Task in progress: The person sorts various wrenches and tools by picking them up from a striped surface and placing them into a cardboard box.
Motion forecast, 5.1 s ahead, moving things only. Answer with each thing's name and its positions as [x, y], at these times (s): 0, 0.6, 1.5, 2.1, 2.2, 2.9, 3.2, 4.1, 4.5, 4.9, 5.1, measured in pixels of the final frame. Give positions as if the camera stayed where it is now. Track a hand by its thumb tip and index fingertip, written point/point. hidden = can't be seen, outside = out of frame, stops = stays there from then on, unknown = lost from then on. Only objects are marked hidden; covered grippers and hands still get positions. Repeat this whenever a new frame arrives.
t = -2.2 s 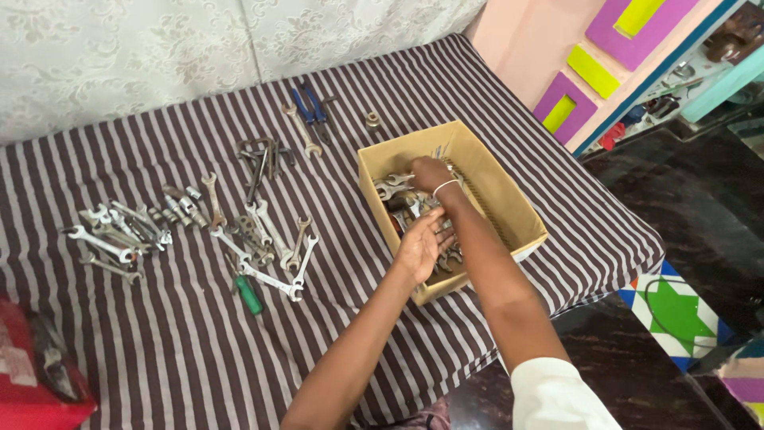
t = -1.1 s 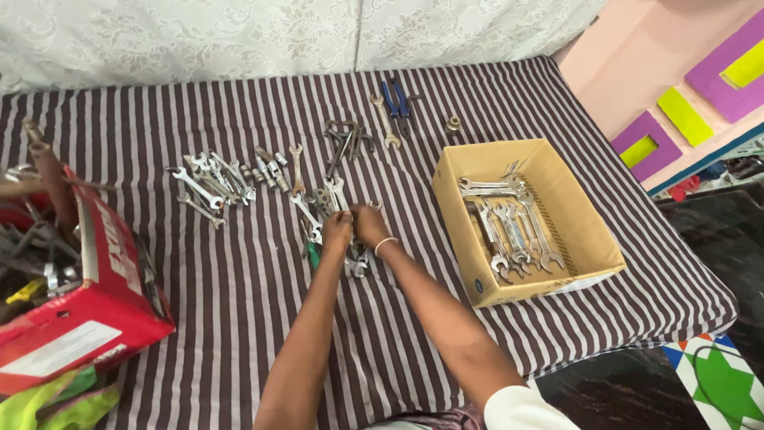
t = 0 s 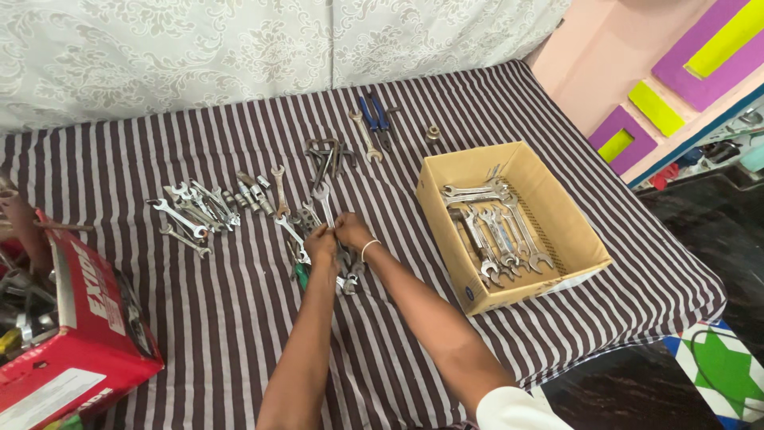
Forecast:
large silver open-end wrench: [328, 215] [344, 193] [492, 145] [480, 172] [479, 173] [466, 179] [458, 183] [468, 188] stops
left hand: [331, 225]/[328, 220] [342, 205]/[341, 199] [517, 161]/[503, 138] [517, 174]/[505, 170] [516, 173]/[504, 171] [507, 168]/[494, 171] [501, 164]/[492, 175] [490, 156]/[485, 154] [453, 202]/[432, 172] [417, 241]/[408, 223] [398, 242]/[388, 230]
right hand: [329, 225]/[331, 225] [348, 205]/[349, 198] [494, 152]/[485, 153] [500, 166]/[482, 165] [501, 166]/[483, 168] [491, 169]/[479, 172] [490, 169]/[477, 172] [476, 159]/[468, 159] [435, 179]/[432, 167] [421, 190]/[418, 181] [390, 205]/[389, 190]

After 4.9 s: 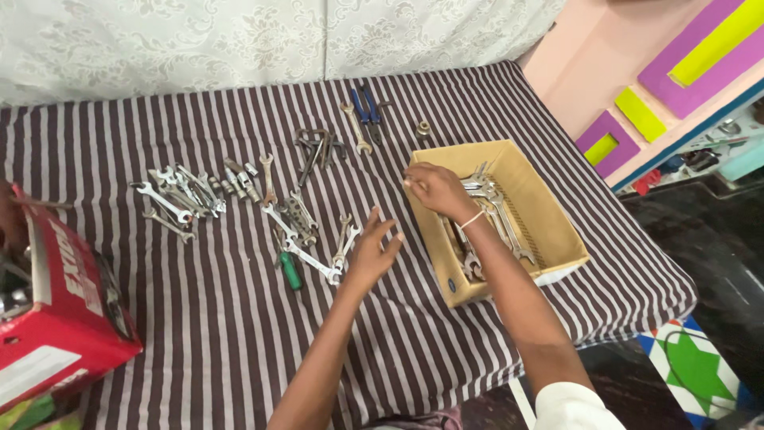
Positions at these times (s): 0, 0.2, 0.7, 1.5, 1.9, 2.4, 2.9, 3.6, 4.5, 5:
blue-handled pliers: [368, 113] [368, 113] [368, 113] [366, 107] [367, 114] [375, 173] [371, 230] [368, 224] [401, 170] [478, 156]
tarnished open-end wrench: [356, 128] [356, 128] [356, 128] [350, 118] [351, 120] [355, 177] [357, 246] [389, 258] stops
dark hex key: [382, 111] [382, 111] [382, 111] [383, 107] [384, 116] [394, 172] [392, 225] hidden hidden [409, 229]
left hand: [404, 233]/[395, 215] [385, 234]/[375, 222] [360, 248]/[346, 231] [352, 263]/[342, 244] [351, 262]/[341, 242] [354, 259]/[344, 245] [348, 262]/[344, 253] [365, 240]/[367, 235] [408, 192]/[401, 181] [487, 175]/[486, 166]
right hand: [409, 183]/[406, 174] [378, 197]/[377, 182] [359, 181]/[367, 170] [344, 127]/[368, 109] [352, 129]/[369, 120] [361, 192]/[379, 177] [362, 254]/[377, 232] [367, 243]/[381, 222] [397, 190]/[416, 164] [478, 180]/[493, 156]

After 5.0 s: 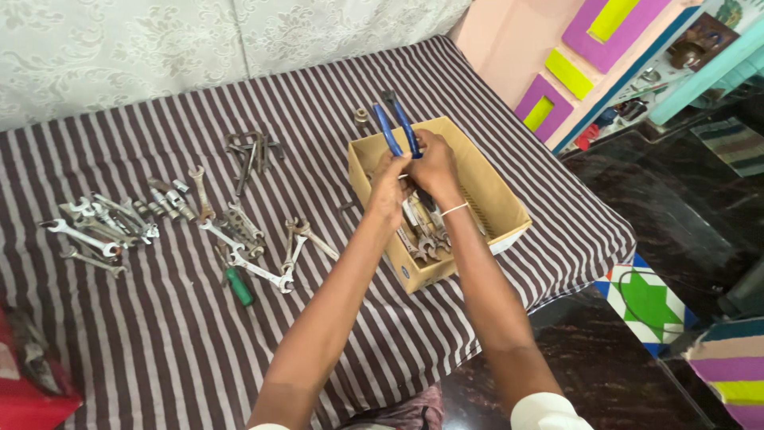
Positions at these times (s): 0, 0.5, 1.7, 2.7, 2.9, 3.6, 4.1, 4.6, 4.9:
blue-handled pliers: [400, 136] [439, 172] [447, 189] [454, 196] stops
tarnished open-end wrench: [321, 244] [321, 244] [321, 244] [321, 238] [322, 241] [319, 247] [327, 205] [387, 156] [422, 166]
left hand: [407, 153]/[408, 144] [452, 178]/[451, 178] [462, 180]/[468, 192] [323, 235]/[304, 227] [324, 244]/[312, 249] [326, 244]/[328, 247] [342, 213]/[339, 205] [403, 155]/[406, 156] [424, 164]/[425, 167]
right hand: [403, 160]/[414, 134] [444, 182]/[445, 176] [462, 183]/[463, 188] [327, 241]/[329, 235] [327, 252]/[330, 248] [324, 250]/[324, 247] [338, 221]/[333, 215] [395, 171]/[400, 167] [420, 181]/[427, 177]

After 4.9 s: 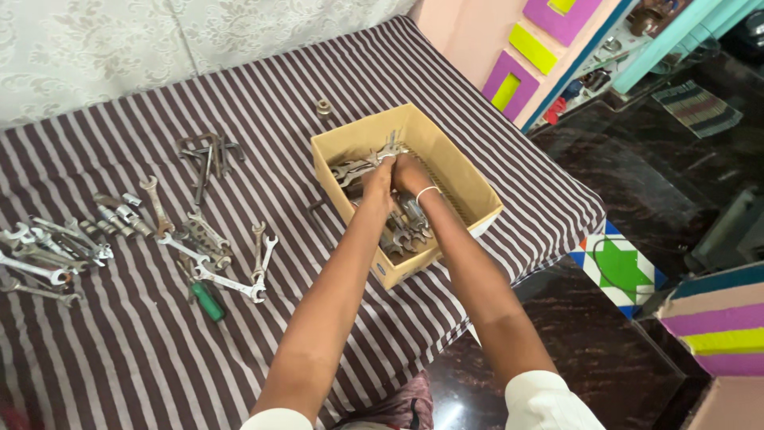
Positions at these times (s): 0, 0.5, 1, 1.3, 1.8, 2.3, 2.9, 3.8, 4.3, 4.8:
tarnished open-end wrench: [392, 159] [404, 180] hidden hidden hidden hidden hidden hidden hidden hidden
shiny medium open-end wrench: [228, 282] [228, 282] [228, 282] [228, 282] [228, 282] [228, 282] [231, 278] [229, 263] [288, 195] [344, 171]
left hand: [393, 156]/[395, 160] [408, 162]/[413, 175] [409, 169]/[408, 177] [406, 173]/[407, 181] [405, 169]/[402, 159] [315, 212]/[304, 197] [237, 273]/[245, 276] [246, 264]/[252, 263] [319, 210]/[313, 200] [377, 186]/[374, 182]
right hand: [390, 174]/[398, 169] [406, 200]/[408, 188] [402, 210]/[404, 197] [402, 210]/[403, 197] [389, 161]/[387, 157] [290, 198]/[285, 190] [230, 281]/[236, 280] [234, 268]/[236, 263] [309, 214]/[298, 197] [362, 193]/[356, 183]

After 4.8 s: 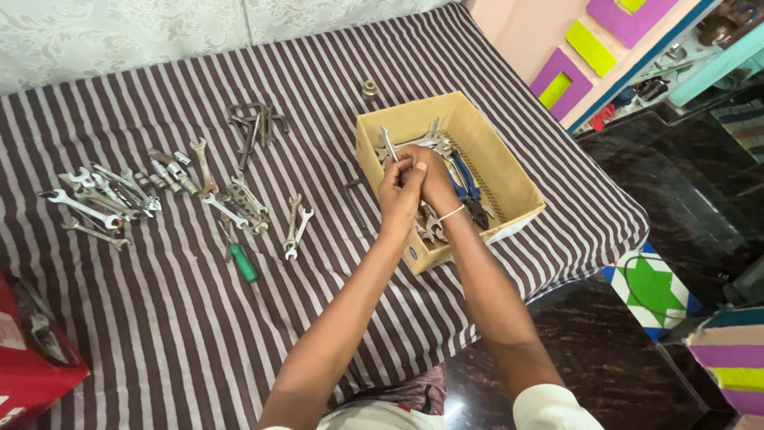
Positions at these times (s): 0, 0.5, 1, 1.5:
shiny medium open-end wrench: [392, 149] [416, 178] stops
left hand: [422, 167]/[419, 164] [431, 175]/[433, 173] [433, 175]/[430, 180] [438, 177]/[421, 181]
right hand: [405, 174]/[399, 163] [411, 193]/[412, 186] [407, 200]/[406, 193] [413, 203]/[412, 193]

